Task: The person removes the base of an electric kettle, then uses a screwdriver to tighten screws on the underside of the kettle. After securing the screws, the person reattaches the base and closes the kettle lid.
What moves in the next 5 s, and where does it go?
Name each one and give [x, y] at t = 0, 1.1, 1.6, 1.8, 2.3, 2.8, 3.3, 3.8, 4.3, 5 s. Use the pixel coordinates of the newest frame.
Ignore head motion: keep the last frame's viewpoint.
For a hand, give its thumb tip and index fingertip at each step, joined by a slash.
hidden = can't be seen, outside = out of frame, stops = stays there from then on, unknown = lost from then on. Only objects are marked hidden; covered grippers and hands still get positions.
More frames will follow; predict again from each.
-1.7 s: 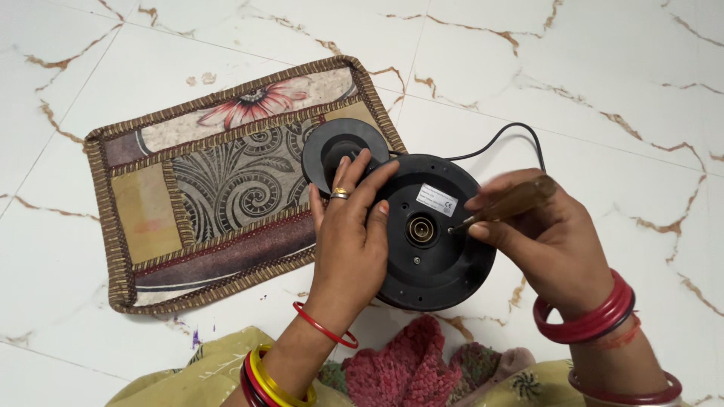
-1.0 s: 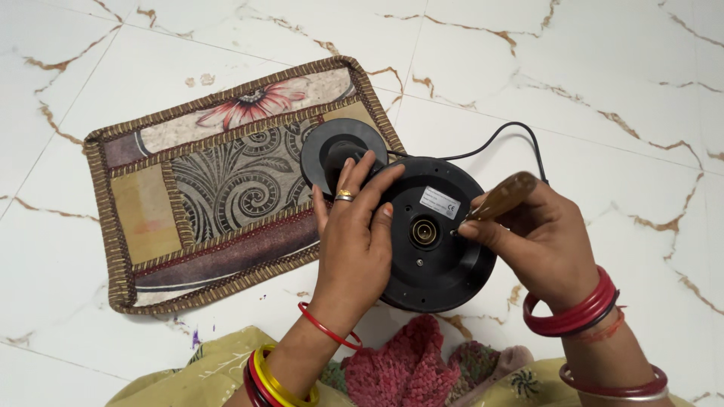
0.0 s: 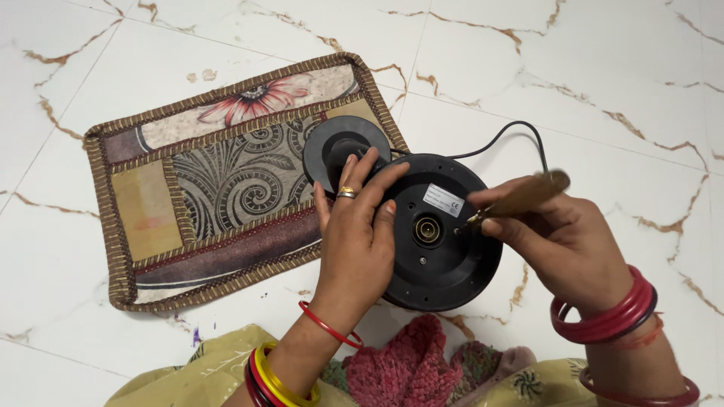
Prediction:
amber-handled screwdriver: [516, 201] [536, 198] [534, 217] [532, 227] [537, 206] [530, 211] [514, 206] [535, 200] [532, 213] [535, 216]
right hand: [491, 228]/[481, 204] [513, 217]/[500, 197] [514, 234]/[490, 219] [509, 240]/[491, 231] [524, 225]/[505, 195] [518, 229]/[499, 210] [484, 223]/[504, 208] [515, 222]/[516, 188] [517, 234]/[502, 214] [518, 235]/[507, 216]

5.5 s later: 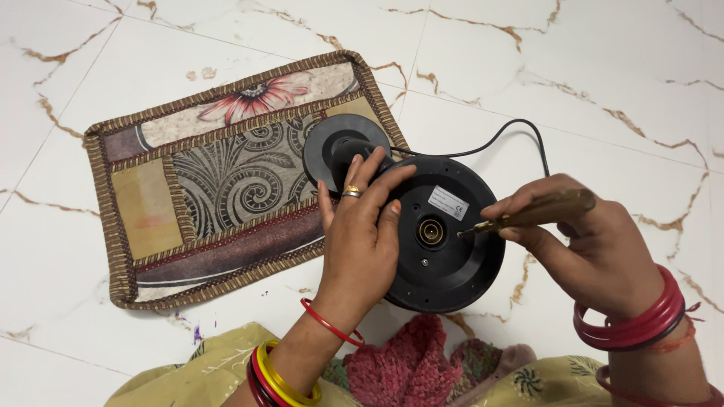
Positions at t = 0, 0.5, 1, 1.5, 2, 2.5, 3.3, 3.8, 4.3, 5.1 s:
amber-handled screwdriver: [532, 214] [521, 221] [541, 201] [536, 205] [534, 208] [529, 211] [541, 226] [518, 245] [515, 253] [509, 264]
electric kettle with black underside: [430, 232] [423, 223] [423, 222] [421, 221] [420, 221] [419, 219] [431, 228] stops
left hand: [394, 203]/[411, 172] [382, 196]/[402, 169] [381, 195]/[399, 169] [378, 193]/[397, 168] [378, 193]/[398, 169] [376, 192]/[397, 168] [390, 198]/[412, 174] stops
right hand: [512, 235]/[504, 217] [495, 227]/[496, 206] [498, 211]/[519, 190] [502, 220]/[507, 199] [499, 223]/[500, 207] [488, 220]/[492, 205] [514, 242]/[512, 223] [498, 262]/[494, 248] [494, 268]/[494, 257] [483, 273]/[486, 260]

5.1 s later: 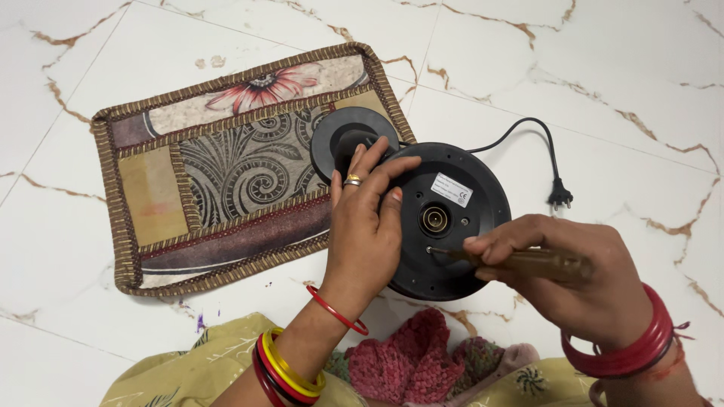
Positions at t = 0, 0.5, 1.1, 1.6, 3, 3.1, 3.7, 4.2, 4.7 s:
amber-handled screwdriver: [518, 261] [507, 250] [501, 235] [507, 238] [496, 243] [504, 246] [498, 242] [500, 238] [506, 240]
right hand: [491, 269]/[495, 257] [462, 268]/[467, 242] [463, 256]/[471, 233] [472, 260]/[485, 235] [498, 263]/[492, 227] [500, 262]/[492, 232] [496, 259]/[485, 232] [487, 262]/[480, 225] [490, 261]/[483, 229]

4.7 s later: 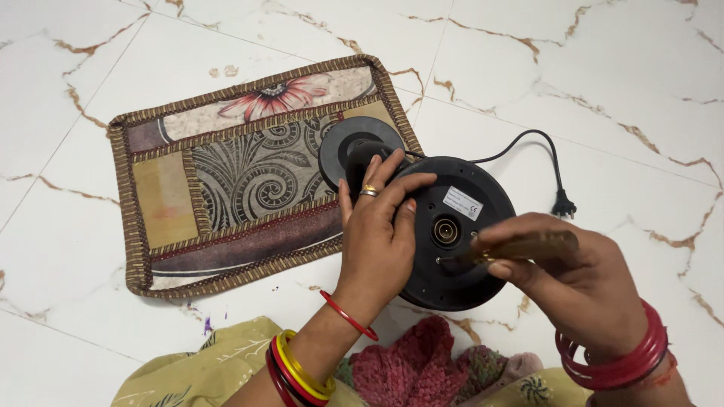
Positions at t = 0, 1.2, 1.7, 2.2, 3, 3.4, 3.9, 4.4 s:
amber-handled screwdriver: [515, 249] [499, 251] [424, 295] hidden hidden [356, 207] [467, 241] [533, 221]
electric kettle with black underside: [446, 232] [446, 232] [446, 232] [443, 226] [455, 205] [454, 216] [445, 217] [443, 217]
left hand: [409, 201]/[431, 181] [410, 201]/[433, 182] [408, 201]/[433, 182] [403, 196]/[426, 178] [355, 284]/[354, 273] [317, 161]/[297, 130] [422, 206]/[415, 190] [401, 213]/[398, 166]
right hand: [498, 269]/[492, 237] [479, 267]/[484, 242] [459, 285]/[450, 239] [406, 310]/[397, 257] [404, 256]/[416, 194] [419, 259]/[447, 187] [445, 259]/[451, 220] [527, 231]/[550, 191]

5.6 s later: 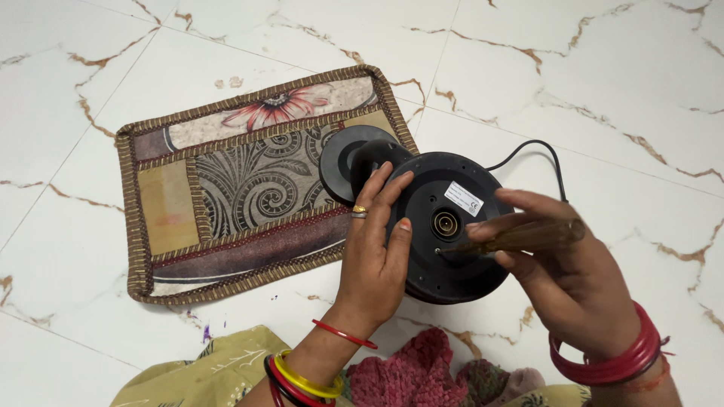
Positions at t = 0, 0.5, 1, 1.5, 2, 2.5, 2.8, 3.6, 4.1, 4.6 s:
amber-handled screwdriver: [516, 240] [499, 246] [512, 233] [505, 247] [508, 233] [503, 230] [510, 237] [507, 236] [536, 218] [516, 226]
right hand: [506, 256]/[503, 200] [473, 256]/[483, 236] [486, 251]/[489, 221] [468, 258]/[477, 239] [489, 250]/[480, 226] [468, 249]/[480, 223] [483, 250]/[482, 231] [476, 250]/[484, 234] [518, 240]/[522, 197] [499, 244]/[510, 210]

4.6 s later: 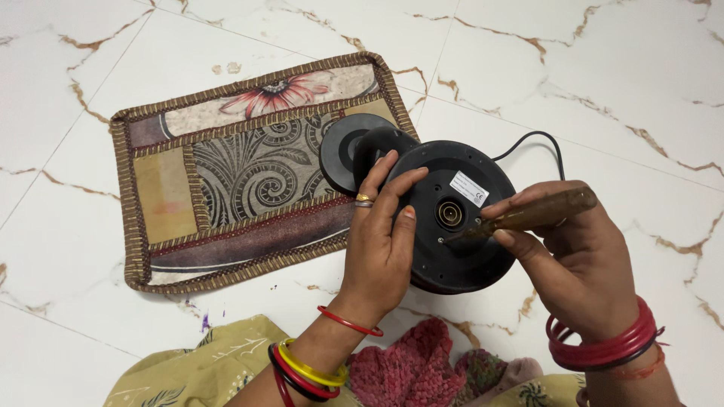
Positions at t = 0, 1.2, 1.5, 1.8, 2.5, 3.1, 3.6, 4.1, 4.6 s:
amber-handled screwdriver: [525, 217] [512, 223] [543, 218] [528, 226] [530, 228] [530, 233] [525, 237] [516, 240] [543, 227]
right hand: [506, 235]/[518, 201] [474, 237]/[493, 217] [517, 237]/[516, 203] [510, 242]/[513, 206] [513, 247]/[519, 209] [504, 249]/[508, 221] [490, 248]/[495, 228] [472, 239]/[495, 225] [507, 240]/[511, 210]

